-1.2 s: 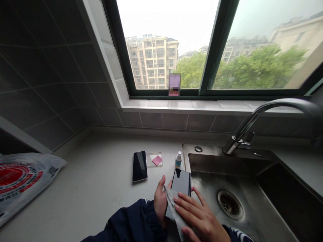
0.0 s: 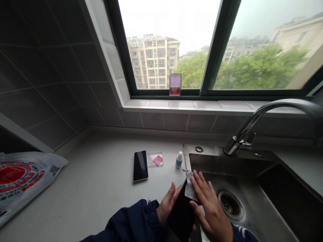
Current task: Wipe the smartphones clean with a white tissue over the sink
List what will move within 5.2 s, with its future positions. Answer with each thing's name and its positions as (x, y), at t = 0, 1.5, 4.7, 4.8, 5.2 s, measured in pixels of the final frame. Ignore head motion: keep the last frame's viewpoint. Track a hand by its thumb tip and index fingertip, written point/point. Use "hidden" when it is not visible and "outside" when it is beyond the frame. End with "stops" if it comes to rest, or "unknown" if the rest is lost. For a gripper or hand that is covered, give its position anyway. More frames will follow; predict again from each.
black smartphone: (183, 210) (181, 197) hidden (183, 200) (184, 200)
white tissue: (191, 188) (169, 207) (180, 196) (180, 201) (179, 206)
left hand: (175, 182)/(193, 181) (166, 176)/(181, 180) unknown
right hand: (193, 201)/(192, 179) (180, 234)/(169, 216) (186, 217)/(180, 194) (185, 221)/(178, 198) (183, 223)/(176, 198)

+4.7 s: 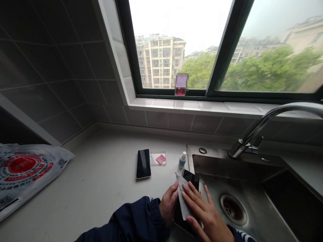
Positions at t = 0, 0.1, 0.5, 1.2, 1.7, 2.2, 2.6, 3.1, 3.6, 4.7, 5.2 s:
black smartphone: hidden (186, 200) (188, 200) (187, 213) (188, 212) (190, 218) (189, 217) (187, 212) (189, 217) (188, 213) (190, 218)
white tissue: (183, 196) (183, 200) (182, 205) (194, 189) (199, 191) (197, 192) (197, 191) (204, 194) (200, 193) (203, 194) (201, 195)
right hand: (189, 217)/(183, 194) (188, 221)/(181, 198) (186, 223)/(179, 198) (198, 200)/(195, 180) (206, 195)/(200, 179) (204, 196)/(198, 181) (204, 195)/(198, 180) (211, 191)/(204, 181) (207, 196)/(199, 181) (209, 194)/(202, 182) (206, 196)/(200, 184)

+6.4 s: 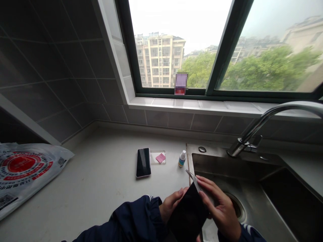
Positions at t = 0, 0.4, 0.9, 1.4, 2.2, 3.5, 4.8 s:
white tissue: (196, 184) (207, 190) (206, 191) (206, 190) (207, 189) (205, 189) (203, 187)
left hand: (182, 187)/(199, 190) (182, 188)/(200, 189) (183, 189)/(201, 191) (184, 189)/(203, 191) (184, 191)/(203, 195) stops

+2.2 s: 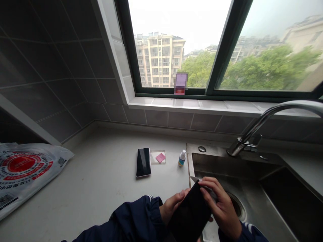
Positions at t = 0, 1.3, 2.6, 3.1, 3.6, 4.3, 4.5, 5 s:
black smartphone: (190, 214) (189, 214) (189, 215) (188, 214) (187, 211) (186, 207) (186, 204) (186, 207)
white tissue: (207, 189) (205, 189) (203, 187) (197, 181) (189, 185) (189, 190) (187, 200) (189, 190)
right hand: (204, 191)/(200, 185) (202, 192)/(198, 186) (202, 192)/(200, 188) (202, 193)/(197, 186) (193, 209)/(185, 191) (187, 213)/(184, 188) (184, 229)/(178, 196) (188, 212)/(184, 187)

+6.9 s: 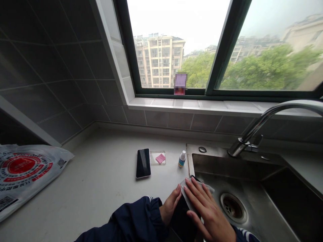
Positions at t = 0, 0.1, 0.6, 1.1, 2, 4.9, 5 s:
white tissue: (191, 192) (191, 192) (190, 194) (190, 196) (198, 192) (192, 184) (192, 185)
left hand: (180, 184)/(196, 184) (181, 184)/(196, 184) (181, 186)/(196, 183) (179, 183)/(196, 185) (178, 185)/(201, 195) unknown

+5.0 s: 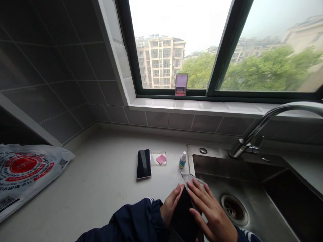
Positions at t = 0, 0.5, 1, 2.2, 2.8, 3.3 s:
white tissue: (193, 186) (189, 194) (193, 189) (193, 190) (194, 192) (191, 193)
right hand: (194, 209)/(187, 190) (194, 210)/(187, 192) (194, 203)/(191, 182) (195, 203)/(192, 182) (195, 203)/(192, 182) (192, 208)/(188, 186)

